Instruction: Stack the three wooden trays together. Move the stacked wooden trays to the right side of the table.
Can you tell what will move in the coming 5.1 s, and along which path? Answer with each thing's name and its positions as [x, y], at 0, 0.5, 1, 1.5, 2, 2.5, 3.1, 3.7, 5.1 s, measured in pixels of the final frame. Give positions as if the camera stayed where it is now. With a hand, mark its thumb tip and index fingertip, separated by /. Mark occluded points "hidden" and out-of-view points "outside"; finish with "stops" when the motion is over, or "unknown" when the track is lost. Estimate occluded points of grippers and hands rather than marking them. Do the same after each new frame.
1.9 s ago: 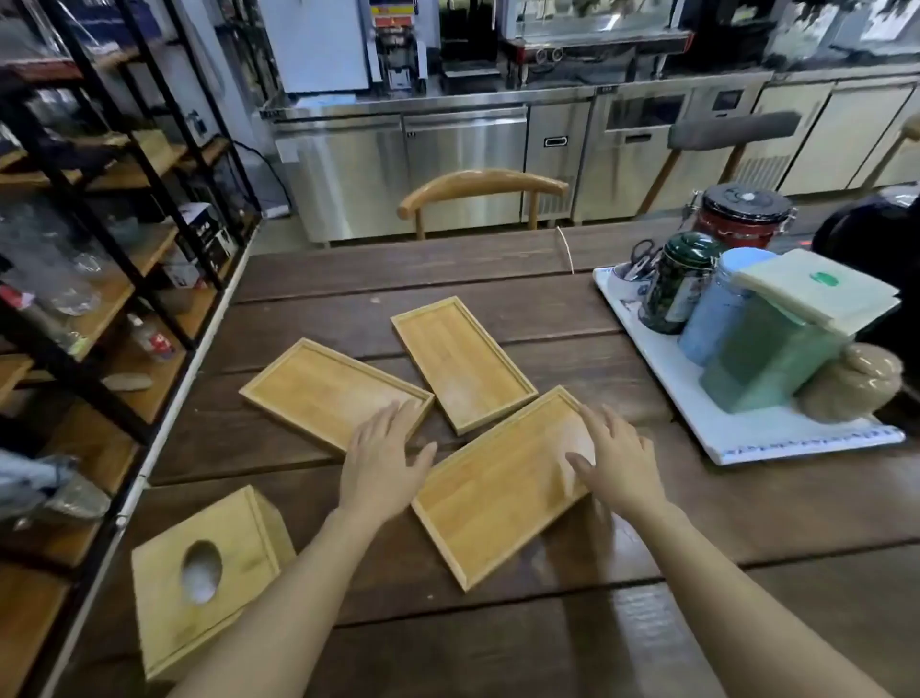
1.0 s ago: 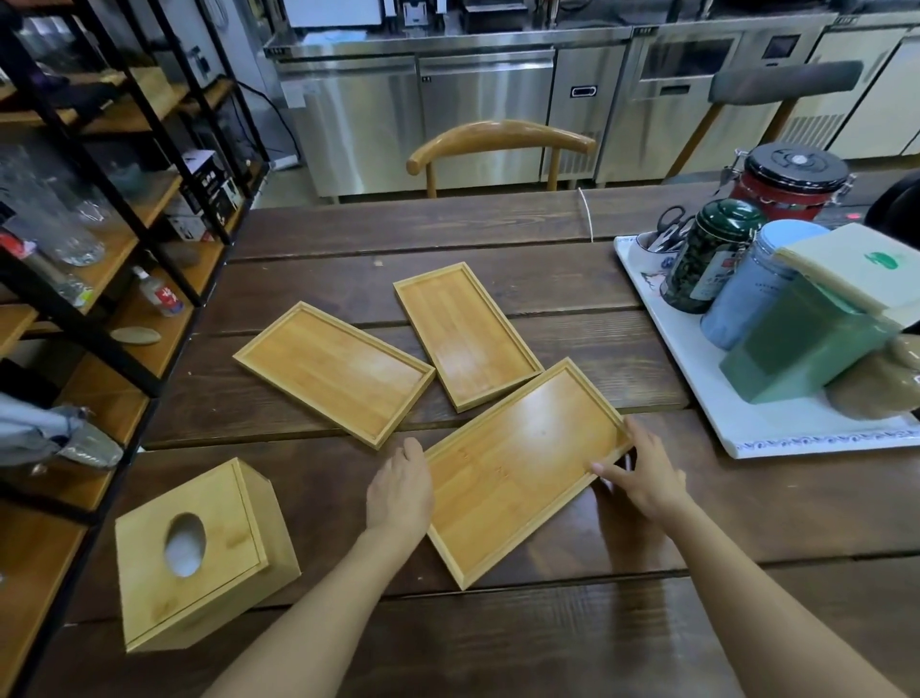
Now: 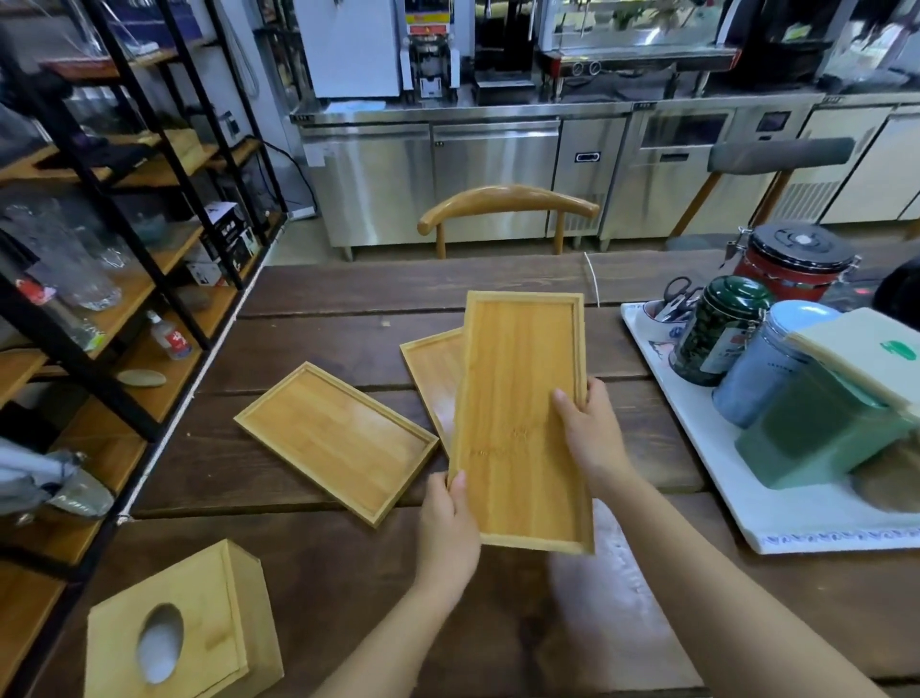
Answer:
rectangular wooden tray: [522, 420] [478, 390] [472, 394] [467, 392] stops
rectangular wooden tray: [446, 386] [446, 386] hidden hidden hidden hidden hidden hidden [466, 405]
rectangular wooden tray: [336, 439] [336, 439] [336, 439] [336, 439] [338, 445] [402, 362] [478, 390] [474, 393] [465, 392]
left hand: [454, 467]/[467, 476] [460, 434]/[458, 452] [458, 436]/[450, 454] [345, 467]/[293, 470] [319, 481]/[303, 460] [380, 408]/[372, 388] [452, 428]/[424, 402] [454, 441]/[442, 419] [454, 484]/[443, 424]
right hand: [558, 387]/[570, 376] [524, 381]/[525, 393] [513, 389]/[516, 391] [399, 408]/[396, 393] [374, 426]/[389, 424] [455, 354]/[456, 378] [524, 383]/[527, 404] [517, 399]/[520, 418] [511, 481]/[503, 415]

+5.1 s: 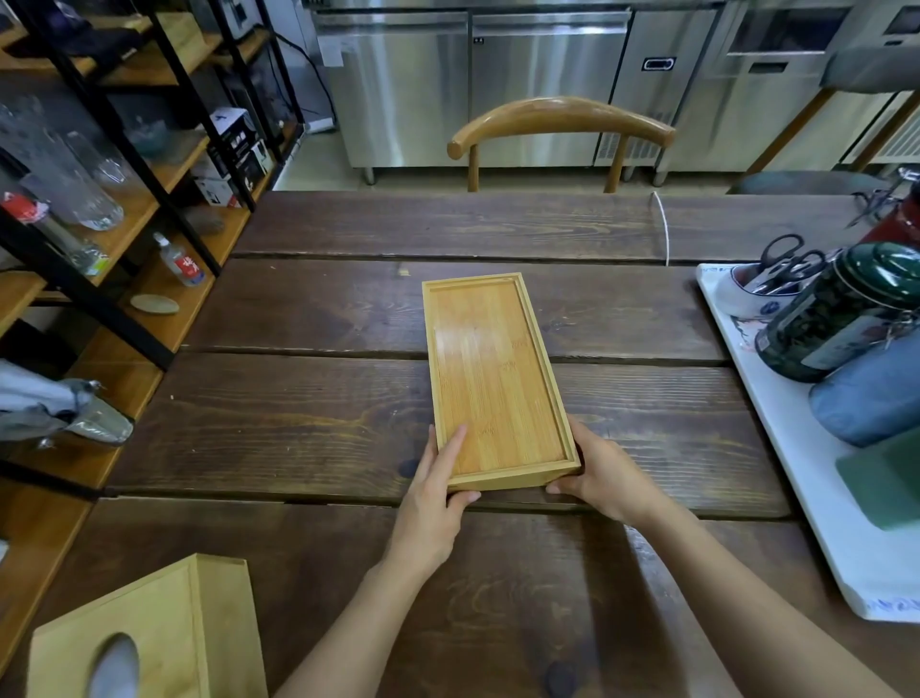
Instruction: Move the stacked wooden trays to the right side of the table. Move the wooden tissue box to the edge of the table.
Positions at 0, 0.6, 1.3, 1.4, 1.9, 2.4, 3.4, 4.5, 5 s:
rectangular wooden tray: [496, 384] [494, 382] [497, 384] [497, 384] [506, 383] [662, 386] [726, 392] [666, 471] hidden
rectangular wooden tray: [496, 393] [495, 390] [497, 392] [497, 392] [506, 391] [660, 394] [722, 399] [659, 480] hidden
rectangular wooden tray: [496, 376] [494, 373] [497, 375] [497, 375] [507, 375] [665, 379] [730, 384] [678, 457] hidden
wooden tissue box: [144, 642] [144, 642] [144, 642] [144, 642] [144, 642] [144, 642] [144, 642] [144, 642] [143, 685]
left hand: [476, 488]/[467, 418] [468, 485]/[435, 414] [463, 443]/[422, 407] [438, 398]/[418, 384] [457, 380]/[453, 354] [611, 381]/[601, 352] [656, 385]/[645, 355] [127, 588]/[84, 545] [69, 697]/[71, 662]
right hand: [544, 487]/[540, 405] [547, 481]/[537, 413] [565, 427]/[568, 391] [566, 390]/[549, 382] [555, 372]/[542, 360] [714, 386]/[693, 376] [769, 401]/[747, 391] [262, 522]/[292, 454] [152, 641]/[212, 544]

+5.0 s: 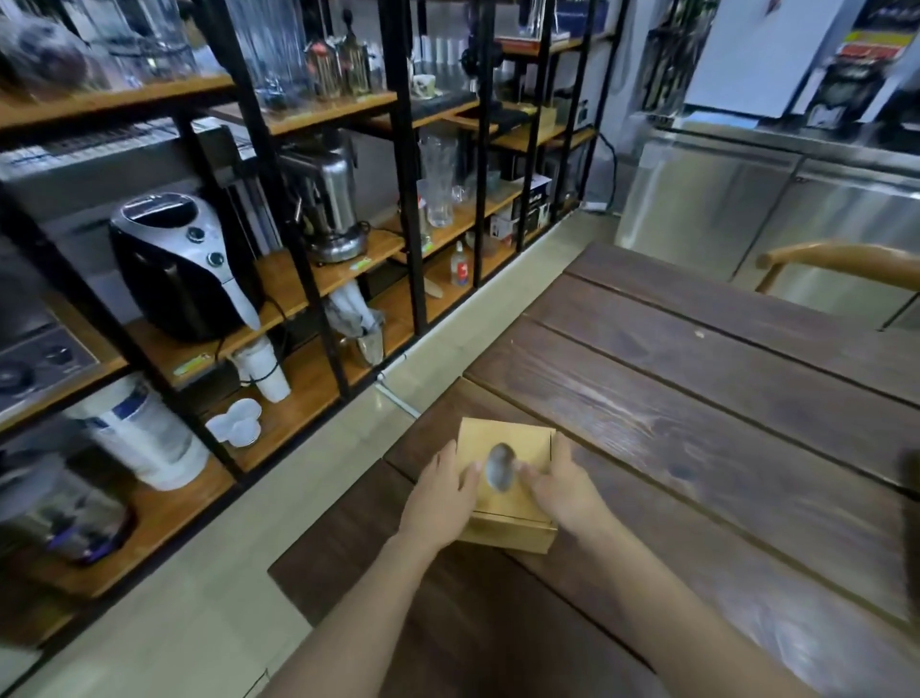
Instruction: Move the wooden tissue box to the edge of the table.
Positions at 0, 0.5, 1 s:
wooden tissue box: [502, 482] [444, 512] [353, 562]
left hand: [478, 459]/[461, 447] [413, 473]/[381, 436] [308, 533]/[282, 531]
right hand: [518, 460]/[551, 432] [447, 483]/[478, 446] [341, 531]/[365, 468]

